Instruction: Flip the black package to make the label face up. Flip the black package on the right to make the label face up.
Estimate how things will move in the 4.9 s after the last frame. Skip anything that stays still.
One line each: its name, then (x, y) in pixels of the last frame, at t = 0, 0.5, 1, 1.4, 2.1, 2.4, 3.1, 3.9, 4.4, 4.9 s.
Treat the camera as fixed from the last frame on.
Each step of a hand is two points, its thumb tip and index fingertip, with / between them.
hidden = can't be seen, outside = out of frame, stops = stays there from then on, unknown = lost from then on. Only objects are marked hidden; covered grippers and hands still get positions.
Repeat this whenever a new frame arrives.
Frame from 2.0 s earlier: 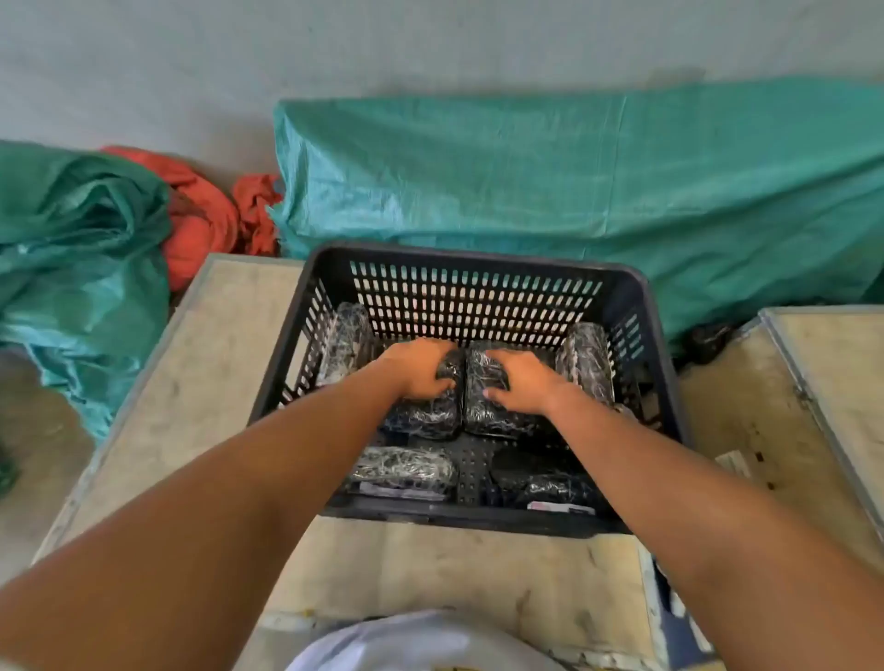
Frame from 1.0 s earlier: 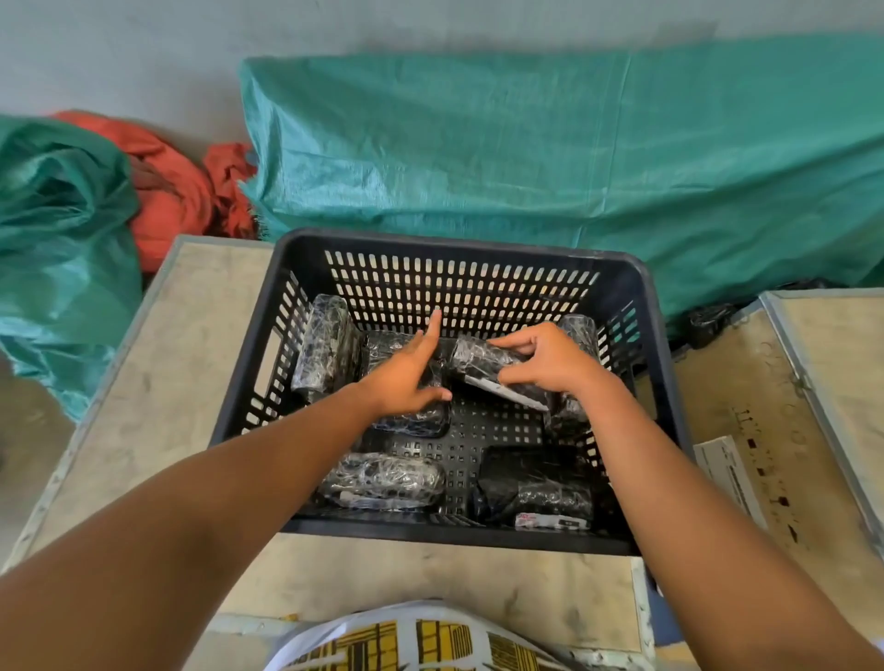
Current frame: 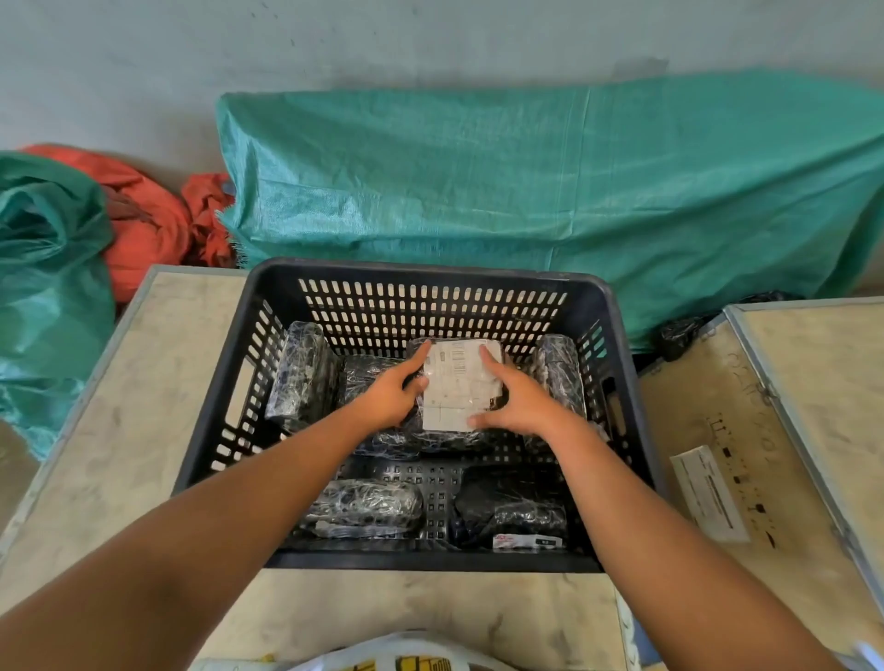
black wrapped package with white label: (460, 392) (479, 379) (479, 397) (472, 398) (472, 398) (472, 398) (472, 398) hidden hidden hidden
black wrapped package with barcode label: (558, 378) (558, 378) (558, 378) (545, 386) (546, 363) (529, 347) (499, 379) (486, 393) (505, 483) (505, 483)
left hand: (425, 378)/(427, 340) (458, 417)/(454, 349) (448, 432)/(457, 378) (448, 432)/(465, 392) (529, 441)/(512, 333) (518, 387)/(526, 318) (470, 374)/(473, 321) (449, 399)/(458, 342) (478, 410)/(494, 382) (470, 520)/(496, 482)
right hand: (470, 431)/(483, 345) (483, 427)/(505, 349) (480, 411)/(493, 371) (517, 404)/(543, 344) (542, 331)/(574, 295) (559, 302)/(572, 288) (494, 395)/(522, 334) (484, 431)/(512, 357) (529, 459)/(510, 416) (539, 524)/(518, 490)

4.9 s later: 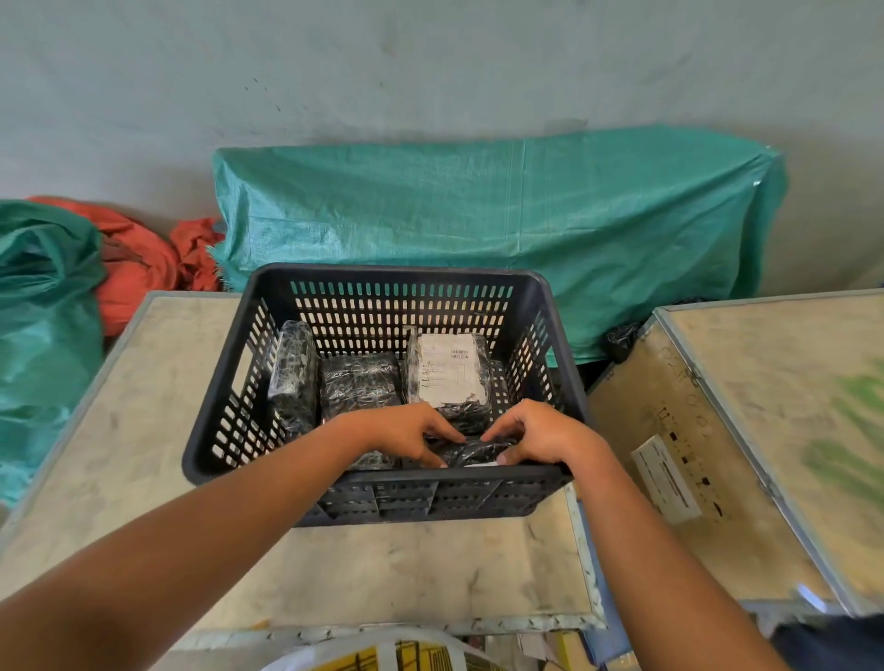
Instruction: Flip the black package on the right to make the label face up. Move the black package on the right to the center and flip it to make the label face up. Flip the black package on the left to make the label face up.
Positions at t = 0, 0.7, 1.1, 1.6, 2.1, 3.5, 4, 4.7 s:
large black package with long label: (472, 452) (482, 404) (463, 352) (455, 345) (447, 353) (453, 361) stops
black wrapped package with white label: (360, 390) (360, 390) (360, 390) (360, 390) (360, 390) (350, 389) (334, 375) (334, 328)
shiny wrapped package with barcode label: (293, 371) (293, 371) (293, 371) (293, 371) (293, 371) (279, 363) (274, 365) (282, 378)
left hand: (441, 465)/(463, 438) (465, 401)/(481, 351) (438, 303)/(434, 271) (442, 338)/(428, 284) (444, 366)/(426, 317) (252, 369)/(255, 329) (251, 366)/(251, 324) (324, 350)/(336, 327)
right hand: (499, 464)/(480, 440) (516, 378)/(504, 356) (483, 375)/(508, 288) (469, 363)/(474, 297) (442, 366)/(464, 308) (371, 439)/(346, 374) (345, 397)/(348, 372) (379, 313)/(362, 305)

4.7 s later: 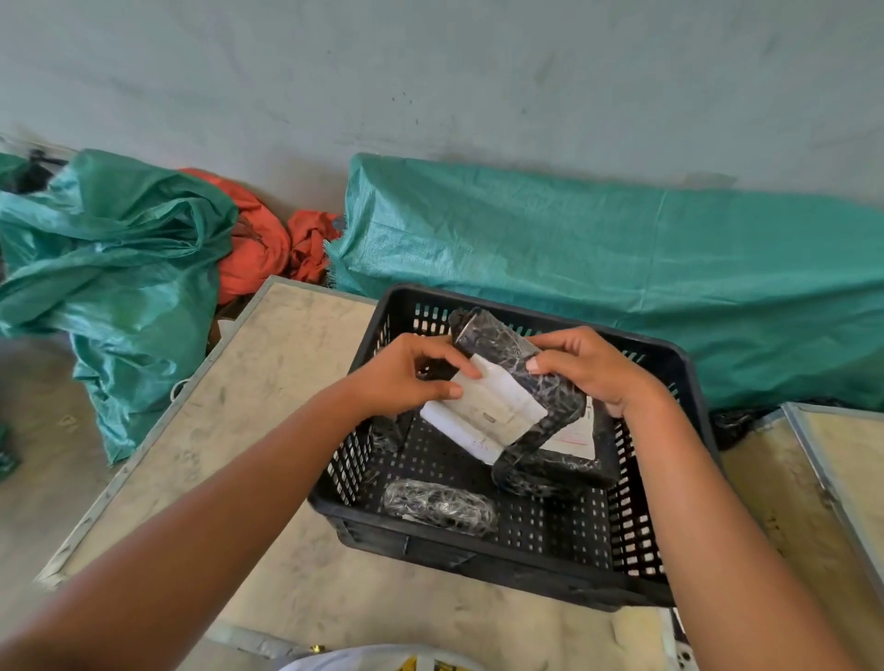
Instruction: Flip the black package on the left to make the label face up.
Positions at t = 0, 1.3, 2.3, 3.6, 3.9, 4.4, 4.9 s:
black wrapped package with white label: (503, 390) (460, 418) (446, 450) stops
shiny wrapped package with barcode label: (391, 426) (391, 426) (390, 375) (434, 374) (450, 351) (456, 388) (463, 393)
left hand: (459, 393)/(480, 373) (424, 445)/(449, 400) (376, 375)/(375, 328) (429, 349)/(444, 323) (435, 334)/(445, 310) (439, 383)/(454, 353) (444, 415)/(444, 375)
right hand: (525, 368)/(508, 354) (467, 447)/(479, 406) (377, 396)/(392, 359) (535, 360)/(505, 310) (525, 338)/(550, 294) (454, 433)/(498, 361) (455, 446)/(496, 388)

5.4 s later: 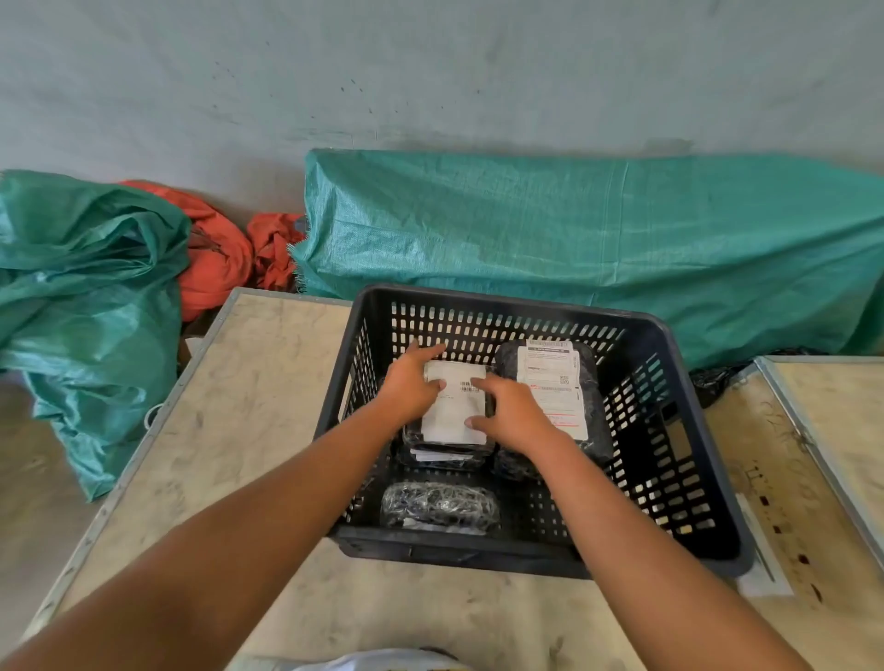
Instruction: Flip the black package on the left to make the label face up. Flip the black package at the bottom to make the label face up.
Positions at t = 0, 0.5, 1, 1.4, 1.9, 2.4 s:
shiny wrapped package with barcode label: (452, 404) (457, 447) stops
crinkled wrapped package with barcode label: (439, 508) (444, 505) (447, 492) (483, 422) (474, 375) (457, 381)
left hand: (440, 385)/(443, 339) (408, 507)/(433, 453) (416, 492)/(446, 447) (442, 421)/(422, 333) (436, 368)/(437, 303) (421, 383)/(427, 340)
right hand: (466, 425)/(476, 380) (479, 529)/(452, 488) (481, 501)/(455, 464) (533, 413)/(518, 369) (484, 416)/(516, 320) (465, 433)/(485, 345)

